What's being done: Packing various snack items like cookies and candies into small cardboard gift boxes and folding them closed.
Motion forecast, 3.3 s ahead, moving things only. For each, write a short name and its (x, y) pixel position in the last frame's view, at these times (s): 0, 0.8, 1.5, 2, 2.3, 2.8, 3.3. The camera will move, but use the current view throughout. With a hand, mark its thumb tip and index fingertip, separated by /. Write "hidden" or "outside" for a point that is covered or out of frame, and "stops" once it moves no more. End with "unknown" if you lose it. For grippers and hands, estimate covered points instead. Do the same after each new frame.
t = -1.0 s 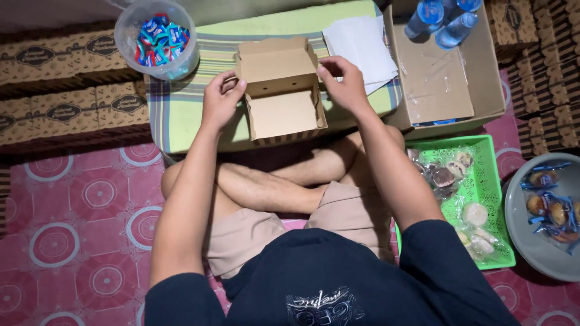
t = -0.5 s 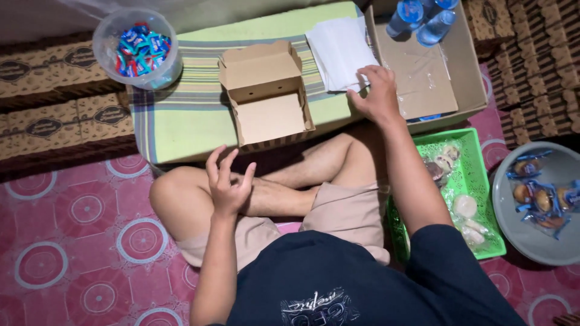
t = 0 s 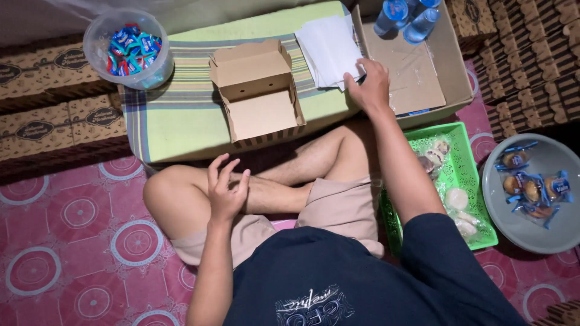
white paper napkin: (333, 48) (340, 44) (278, 184) (279, 222) (279, 210) (274, 207) (280, 236)
left hand: (248, 172)/(238, 162) (249, 178)/(242, 168) (273, 191)/(279, 171) (292, 213)/(284, 216) (268, 214)/(259, 210) (265, 214)/(253, 206) (276, 233)/(264, 199)
right hand: (347, 76)/(357, 64) (364, 57)/(366, 51) (309, 193)/(322, 185) (292, 219)/(293, 187) (310, 185)/(308, 181) (300, 192)/(311, 183) (292, 225)/(296, 208)

